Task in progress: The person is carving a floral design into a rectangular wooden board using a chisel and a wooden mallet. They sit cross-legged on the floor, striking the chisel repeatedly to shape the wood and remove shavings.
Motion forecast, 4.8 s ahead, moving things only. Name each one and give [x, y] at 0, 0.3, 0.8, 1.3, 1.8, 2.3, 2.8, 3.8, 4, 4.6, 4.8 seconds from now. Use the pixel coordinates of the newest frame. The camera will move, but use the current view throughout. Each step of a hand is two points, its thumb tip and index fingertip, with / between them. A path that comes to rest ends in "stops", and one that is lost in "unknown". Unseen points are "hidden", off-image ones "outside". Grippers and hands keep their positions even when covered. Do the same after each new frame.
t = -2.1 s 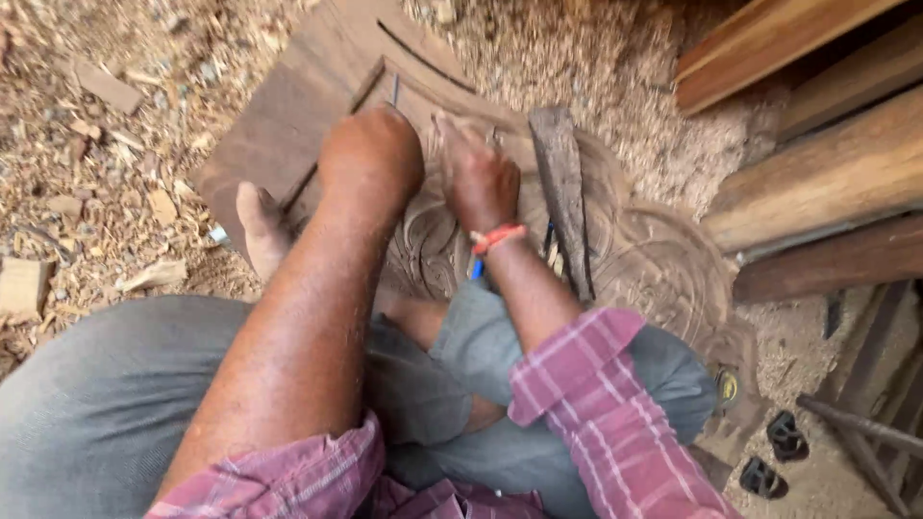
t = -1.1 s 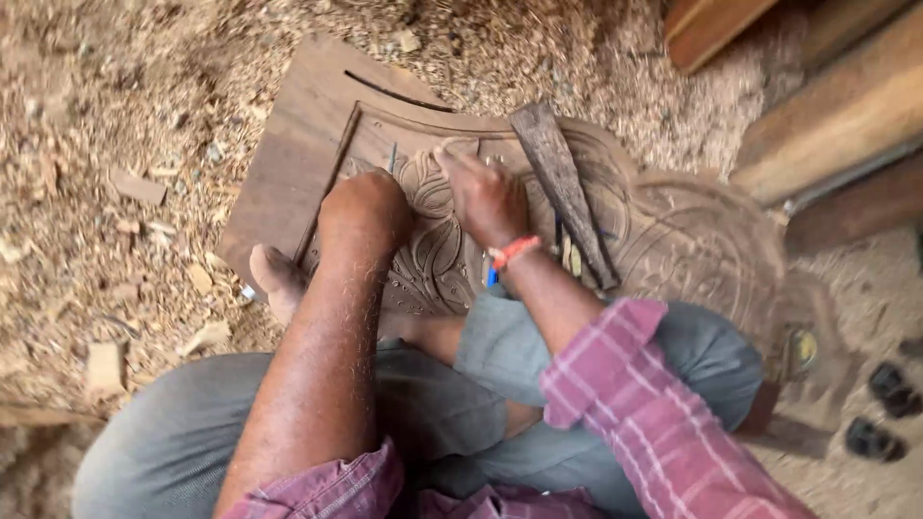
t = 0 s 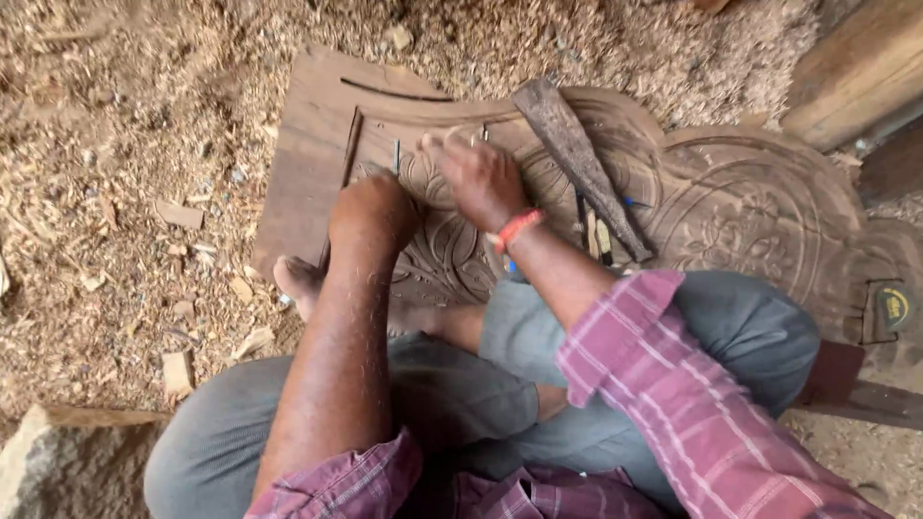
thin metal chisel: [395, 170] [393, 168] [386, 162] [386, 163] [392, 136] [395, 121] [451, 128] [454, 154] stops
dark flat wooden mallet: [578, 166] [578, 166] [578, 166] [578, 166] [578, 166] [589, 193] [577, 164] [597, 154] [531, 149] [587, 158] [537, 159]
left hand: [415, 202]/[385, 196] [406, 193]/[384, 192] [403, 180]/[381, 185] [401, 182]/[377, 184] [395, 166]/[385, 158] [395, 133]/[402, 118] [442, 139]/[435, 140] [446, 161]/[454, 164] [443, 161]/[454, 166] [441, 153]/[456, 156] [441, 154]/[455, 153]
right hand: [460, 171]/[426, 146] [450, 174]/[422, 154] [447, 196]/[422, 167] [443, 197]/[415, 166] [449, 198]/[431, 181] [562, 228]/[579, 199] [569, 199]/[575, 180] [555, 195]/[579, 137] [520, 213]/[561, 144] [544, 193]/[581, 142] [521, 207]/[560, 151]

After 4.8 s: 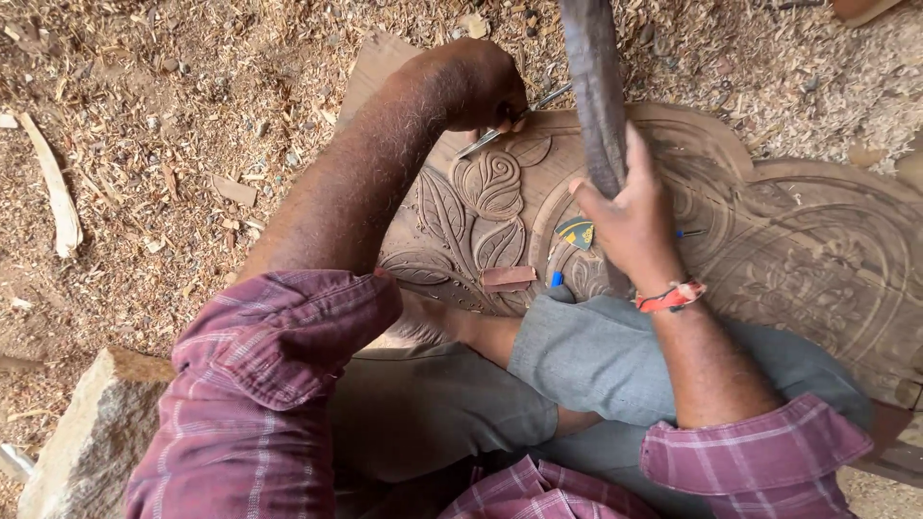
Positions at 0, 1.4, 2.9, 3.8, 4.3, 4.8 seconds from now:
thin metal chisel: [513, 121] [505, 104] [495, 96] [489, 77] [479, 69] [475, 67]
dark flat wooden mallet: [606, 137] [644, 123] [649, 129] [621, 103] [652, 59] [606, 68]
left hand: [506, 122]/[520, 124] [498, 107]/[499, 112] [485, 97]/[479, 107] [480, 91]/[475, 95] [464, 78]/[467, 84] [460, 85]/[463, 85]
right hand: [586, 176]/[630, 115] [612, 156]/[661, 76] [606, 156]/[661, 65] [607, 155]/[650, 48] [599, 118]/[638, 6] [601, 129]/[631, 8]

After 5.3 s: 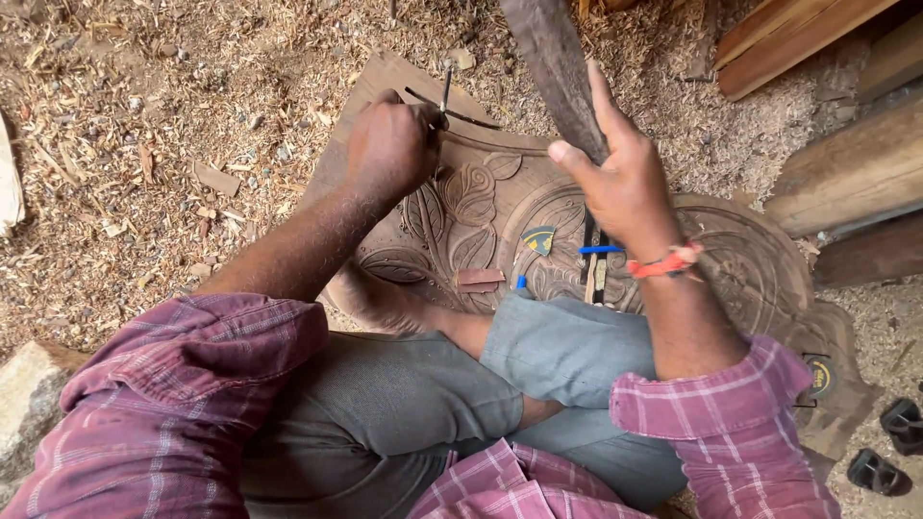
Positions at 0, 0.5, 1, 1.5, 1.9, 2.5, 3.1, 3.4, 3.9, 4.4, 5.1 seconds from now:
thin metal chisel: [441, 112] [431, 116] [431, 122] [431, 116] [383, 111] [385, 118] [397, 125] [400, 120] [405, 111] [410, 104] [408, 92]
dark flat wooden mallet: [577, 115] [541, 119] [529, 121] [605, 167] [623, 158] [594, 169] [499, 105] [469, 96] [478, 81] [468, 71] [477, 60]
left hand: [436, 132]/[435, 123] [433, 124]/[425, 124] [427, 131]/[423, 124] [433, 111]/[423, 89] [402, 105]/[384, 116] [402, 115]/[378, 121] [421, 112]/[378, 108] [424, 116]/[403, 108] [423, 110]/[385, 102] [424, 108]/[393, 98] [428, 100]/[404, 88]
right hand: [541, 155]/[576, 60] [545, 166]/[568, 75] [535, 171]/[547, 71] [585, 200]/[615, 136] [595, 182]/[622, 140] [566, 195]/[605, 145] [487, 162]/[503, 54] [464, 143]/[458, 46] [454, 89]/[424, 27] [462, 88]/[435, 22] [477, 79]/[459, 3]

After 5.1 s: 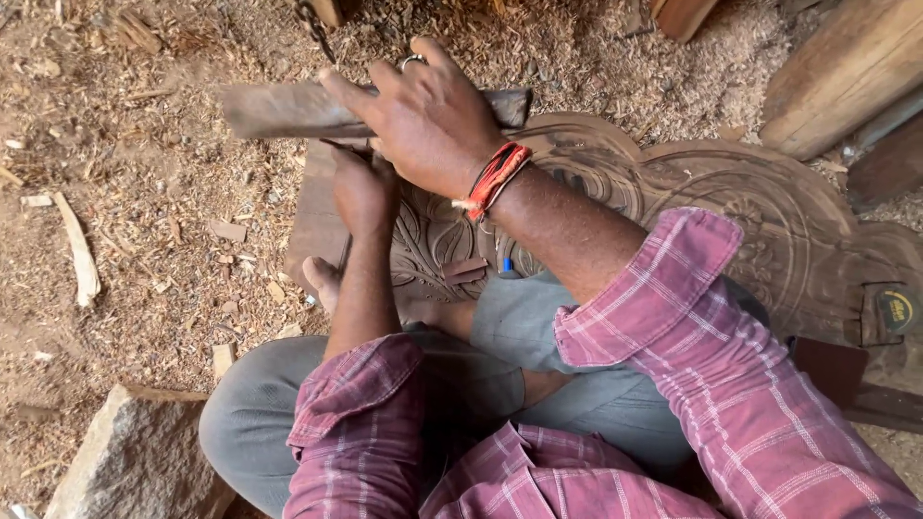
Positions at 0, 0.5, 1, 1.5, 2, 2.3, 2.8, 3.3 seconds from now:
thin metal chisel: [361, 156] [373, 163] [366, 154] [374, 151] [372, 141] [361, 129] [399, 179] [429, 200]
dark flat wooden mallet: [375, 111] [411, 121] [394, 100] [438, 101] [448, 101] [522, 170] [517, 201] [517, 208]
left hand: [380, 155]/[357, 153] [381, 161]/[361, 153] [385, 166]/[361, 153] [385, 163]/[362, 145] [386, 154]/[367, 141] [381, 143]/[373, 135] [400, 170]/[406, 156] [422, 199]/[437, 201]
right hand: [384, 126]/[334, 72] [400, 120]/[356, 82] [404, 133]/[361, 58] [427, 115]/[385, 50] [439, 138]/[414, 61] [510, 193]/[511, 157] [507, 219]/[506, 216] [497, 241]/[504, 203]

